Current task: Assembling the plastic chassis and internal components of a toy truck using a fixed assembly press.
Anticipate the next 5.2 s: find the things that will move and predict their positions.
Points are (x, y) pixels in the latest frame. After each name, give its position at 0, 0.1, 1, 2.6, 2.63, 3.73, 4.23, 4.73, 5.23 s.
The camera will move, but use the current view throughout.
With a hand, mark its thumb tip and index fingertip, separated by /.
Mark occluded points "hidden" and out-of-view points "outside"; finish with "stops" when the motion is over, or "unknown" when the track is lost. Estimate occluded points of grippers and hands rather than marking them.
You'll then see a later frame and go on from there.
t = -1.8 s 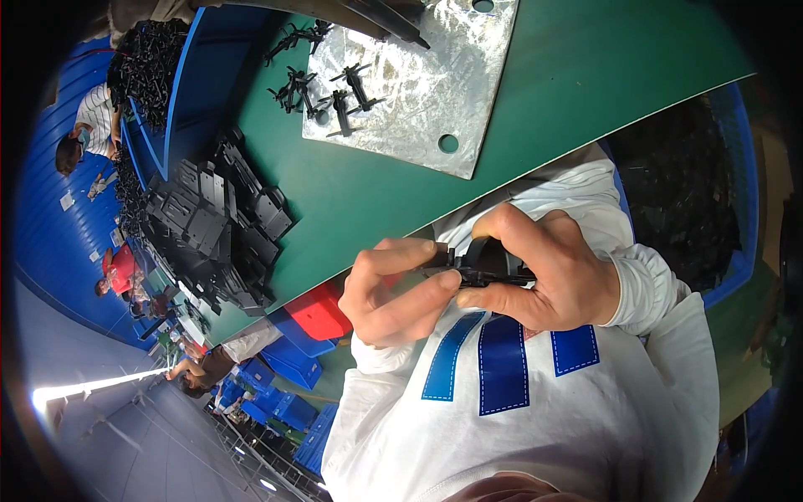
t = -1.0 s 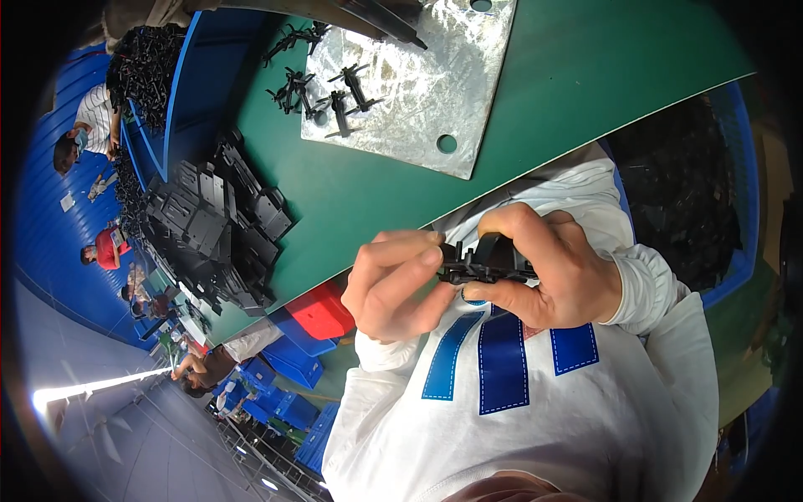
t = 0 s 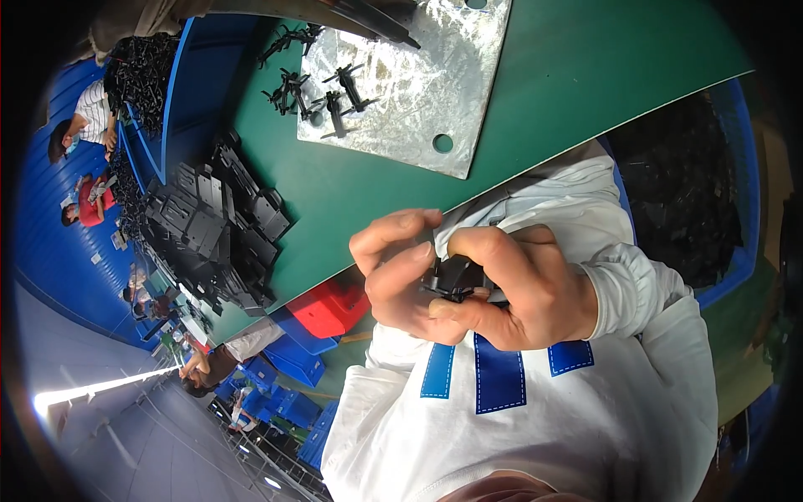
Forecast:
black plastic toy truck chassis: (457, 276) (457, 276) (457, 272) (451, 282) (451, 283) (461, 282) (470, 256) (469, 238) (468, 232)
left hand: (486, 283)/(413, 253) (484, 279)/(414, 254) (472, 299)/(411, 249) (484, 277)/(418, 258) (485, 279)/(418, 259) (479, 314)/(430, 261) (465, 272)/(429, 269) (443, 249)/(434, 248) (446, 244)/(430, 241)
right hand: (435, 309)/(448, 251) (436, 310)/(448, 252) (431, 317)/(444, 251) (433, 311)/(445, 252) (435, 315)/(445, 255) (438, 318)/(455, 260) (450, 284)/(465, 229) (458, 275)/(458, 211) (468, 262)/(457, 202)

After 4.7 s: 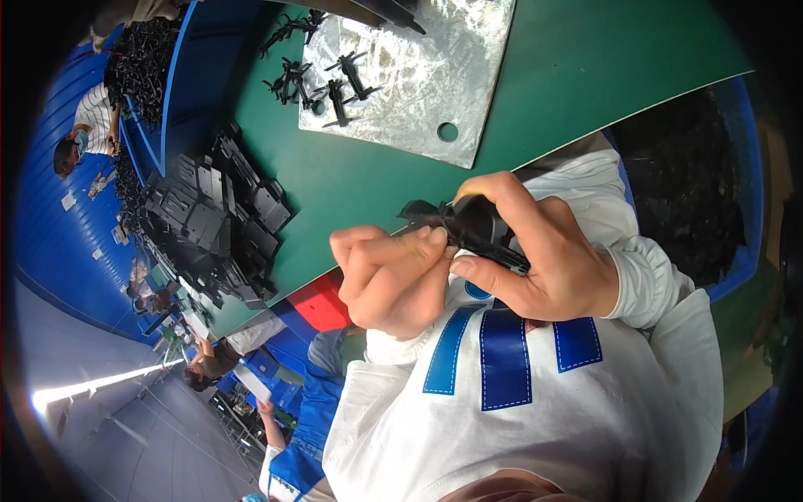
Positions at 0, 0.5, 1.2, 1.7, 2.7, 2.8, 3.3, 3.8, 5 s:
black plastic toy truck chassis: (474, 228) (473, 222) (473, 208) (470, 210) (474, 220) (475, 221) (484, 222) (489, 209) (500, 223)
left hand: (448, 240)/(438, 238) (451, 235)/(435, 231) (442, 219)/(433, 218) (441, 219)/(428, 221) (439, 225)/(431, 229) (440, 225)/(434, 228) (449, 226)/(444, 229) (452, 216)/(450, 213) (478, 256)/(422, 179)
right hand: (463, 267)/(464, 201) (473, 253)/(463, 192) (470, 240)/(466, 178) (471, 242)/(462, 174) (473, 254)/(462, 178) (474, 258)/(463, 178) (465, 267)/(469, 184) (461, 254)/(478, 177) (487, 242)/(503, 185)

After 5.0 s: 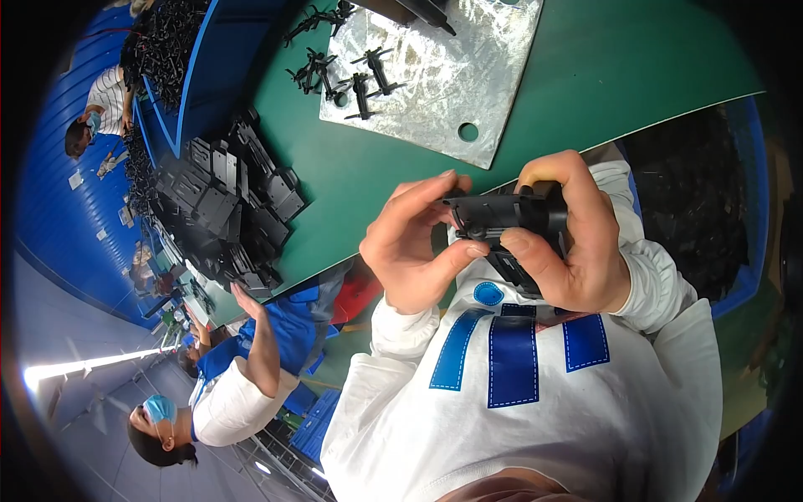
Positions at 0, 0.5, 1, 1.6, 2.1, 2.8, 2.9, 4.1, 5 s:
black plastic toy truck chassis: (514, 223) (508, 233) (507, 238) (505, 243) (503, 253) (507, 254) (506, 255) (506, 233) (503, 231)
left hand: (490, 254)/(440, 175) (482, 271)/(438, 192) (484, 273)/(429, 200) (475, 279)/(446, 196) (451, 265)/(445, 221) (469, 304)/(461, 228) (468, 303)/(461, 230) (461, 272)/(458, 194) (476, 266)/(447, 214)
right hand: (502, 240)/(520, 186) (495, 251)/(514, 192) (489, 260)/(506, 197) (493, 263)/(509, 199) (487, 286)/(496, 217) (492, 288)/(499, 221) (491, 289)/(498, 222) (497, 251)/(506, 189) (476, 282)/(478, 175)

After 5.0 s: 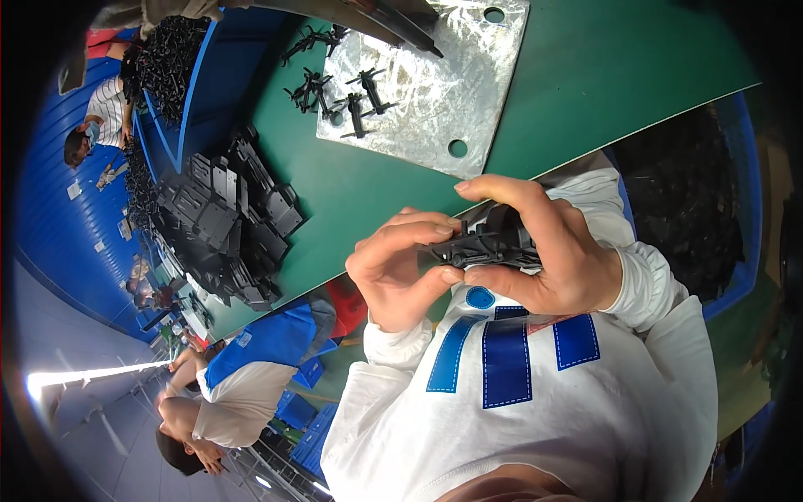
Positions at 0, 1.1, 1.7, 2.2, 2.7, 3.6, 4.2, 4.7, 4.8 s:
black plastic toy truck chassis: (492, 242) (495, 181) (568, 171) (557, 141) (547, 147) stops
left hand: (468, 275)/(439, 227) (484, 197)/(457, 175) (457, 169)/(439, 120) (445, 121)/(428, 90) (431, 125)/(424, 97) (427, 124)/(420, 96) stops
right hand: (467, 291)/(466, 190) (501, 210)/(465, 185) (543, 104)/(485, 114) (522, 68)/(461, 84) (515, 69)/(450, 86) stops

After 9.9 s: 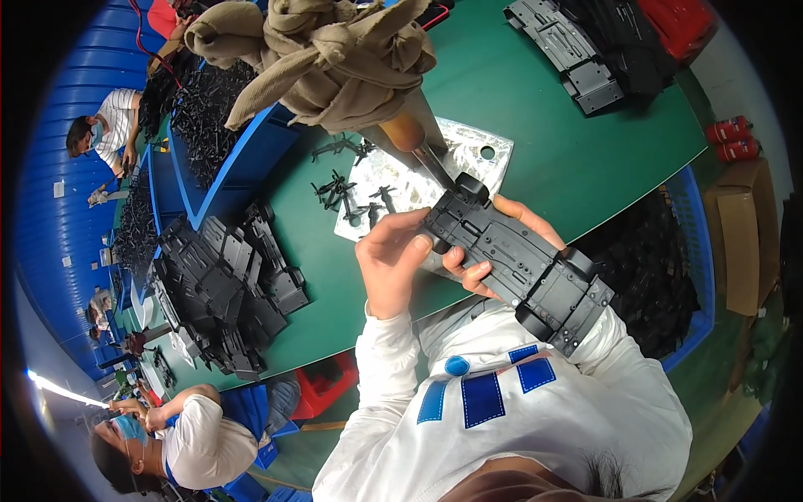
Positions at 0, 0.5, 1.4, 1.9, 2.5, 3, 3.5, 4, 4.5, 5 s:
black plastic toy truck chassis: (516, 260) (515, 256) (524, 246) (537, 235) (542, 241) (533, 240) (525, 244) stops
left hand: (425, 239)/(423, 213) (429, 237)/(425, 211) (444, 230)/(440, 206) (465, 222)/(451, 194) (474, 228)/(455, 196) (465, 223)/(447, 194) (455, 222)/(441, 195) stops
right hand: (492, 195)/(445, 213) (496, 191)/(447, 210) (501, 190)/(464, 203) (519, 177)/(480, 193) (526, 180)/(489, 186) (526, 175)/(478, 186) (525, 179)/(472, 189) (520, 177)/(467, 194) stops

